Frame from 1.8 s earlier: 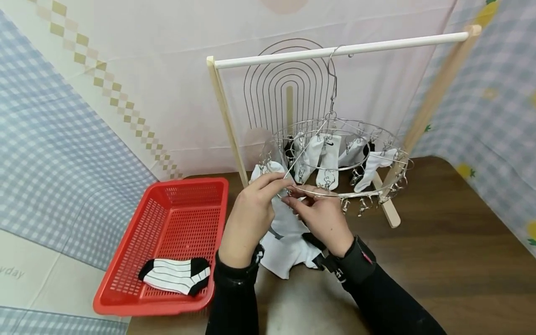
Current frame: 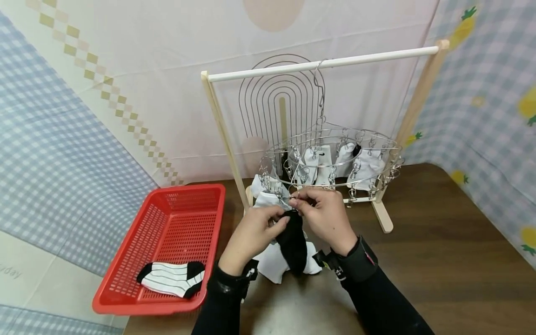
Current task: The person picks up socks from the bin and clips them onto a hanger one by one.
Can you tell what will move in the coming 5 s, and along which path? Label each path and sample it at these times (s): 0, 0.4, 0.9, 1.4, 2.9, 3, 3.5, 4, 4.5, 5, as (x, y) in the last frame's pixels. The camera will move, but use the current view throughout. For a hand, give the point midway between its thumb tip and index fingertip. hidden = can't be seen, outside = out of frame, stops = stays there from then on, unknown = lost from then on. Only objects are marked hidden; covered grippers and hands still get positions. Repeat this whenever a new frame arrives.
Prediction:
round metal clip hanger: (330, 167) (329, 169) (328, 167) (329, 164) (323, 165) (323, 166) (320, 165) (318, 166) (319, 164) (324, 162)
black sock: (292, 242) (294, 230) (293, 229) (290, 226) (264, 209) stops
left hand: (289, 222) (291, 210) (290, 208) (283, 212) (278, 187) (276, 187) (274, 186) (274, 188) (275, 189) (254, 213)
right hand: (292, 200) (294, 200) (295, 201) (361, 190) (339, 189) (355, 181) (358, 197) (305, 211) (283, 201) (285, 205)

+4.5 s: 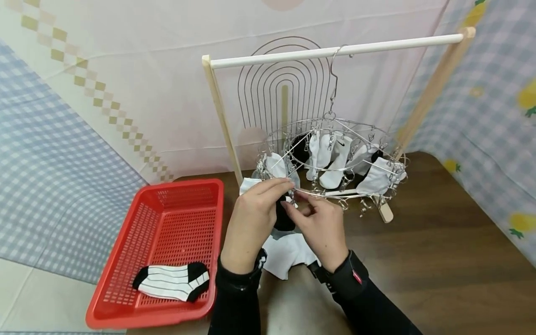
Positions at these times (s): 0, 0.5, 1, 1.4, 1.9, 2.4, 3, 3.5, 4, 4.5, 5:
white sock: hidden hidden (255, 220) (281, 249) (313, 265) (308, 246) (313, 242) (313, 241) (312, 235) (303, 238) (303, 238)
left hand: (285, 187) (261, 211) (247, 233) (268, 242) (296, 232) (298, 219) (300, 212) (300, 209) (290, 208) (293, 196) (300, 191)
right hand: (291, 198) (294, 202) (297, 204) (297, 206) (300, 206) (302, 207) (307, 202) (303, 204) (354, 205) (356, 196) (347, 198)

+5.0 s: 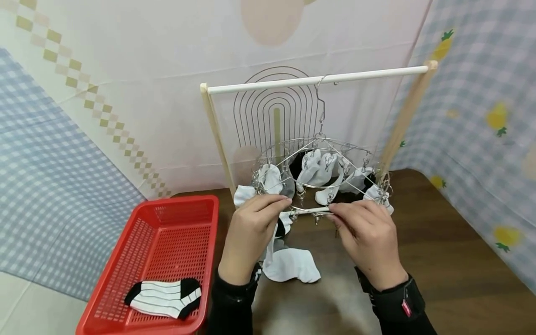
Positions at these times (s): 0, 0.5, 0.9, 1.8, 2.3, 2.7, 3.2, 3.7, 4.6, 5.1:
white sock: (292, 265) (292, 265) (292, 265) (292, 265) (279, 265) (270, 261) (290, 248) (289, 244) stops
left hand: (288, 203) (283, 203) (281, 203) (289, 227) (319, 272) (305, 262) (289, 232) (286, 227) (294, 220) (290, 220)
right hand: (330, 209) (294, 223) (285, 215) (297, 215) (297, 218) (298, 216) (299, 215) (298, 215) (302, 213) (302, 226)

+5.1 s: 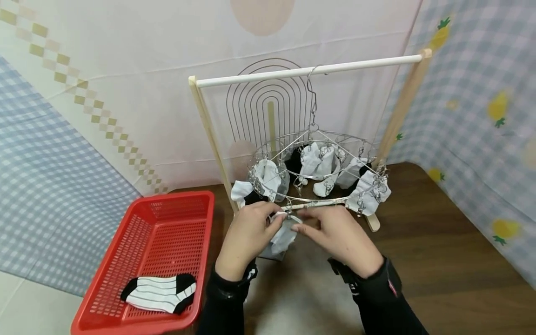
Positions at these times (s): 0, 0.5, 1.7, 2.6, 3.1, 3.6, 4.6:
gray sock: (271, 254) (271, 254) (271, 254) (271, 254) (271, 254) (271, 254) (276, 268)
left hand: (285, 214) (270, 213) (284, 197) (281, 197) (279, 196) (260, 249) (262, 256)
right hand: (297, 220) (333, 204) (286, 234) (285, 210) (284, 212) (287, 211) (292, 208)

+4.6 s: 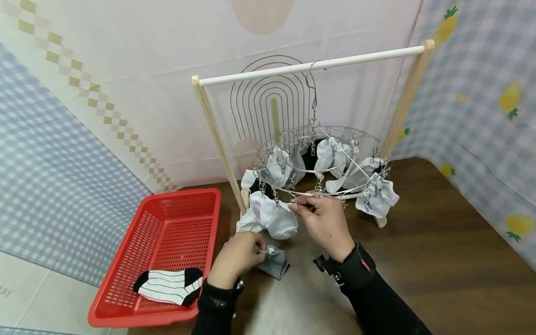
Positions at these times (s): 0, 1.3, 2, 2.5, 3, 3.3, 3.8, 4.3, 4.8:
gray sock: (274, 262) (289, 239) (290, 239) (274, 235) (263, 228) (271, 222) stops
left hand: (266, 252) (294, 214) (291, 210) (275, 209) (262, 205) (276, 191) (276, 190) (269, 191) (270, 192)
right hand: (294, 205) (296, 204) (294, 204) (337, 200) (338, 200) (332, 196) (326, 196) (278, 210) (279, 203)

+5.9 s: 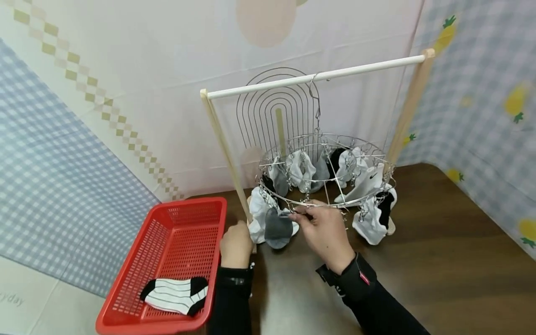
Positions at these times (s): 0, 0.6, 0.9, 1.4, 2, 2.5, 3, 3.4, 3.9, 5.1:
white sock: (255, 241) (272, 254) (295, 267) (302, 248) (291, 248) (276, 239) (276, 231) stops
left hand: (249, 235) (267, 235) (288, 236) (289, 225) (282, 223) (266, 220) (269, 207) (278, 196) (270, 199) unknown
right hand: (294, 211) (294, 213) (295, 218) (294, 219) (292, 226) (350, 199) (338, 208) (330, 207) (285, 223) (290, 206)

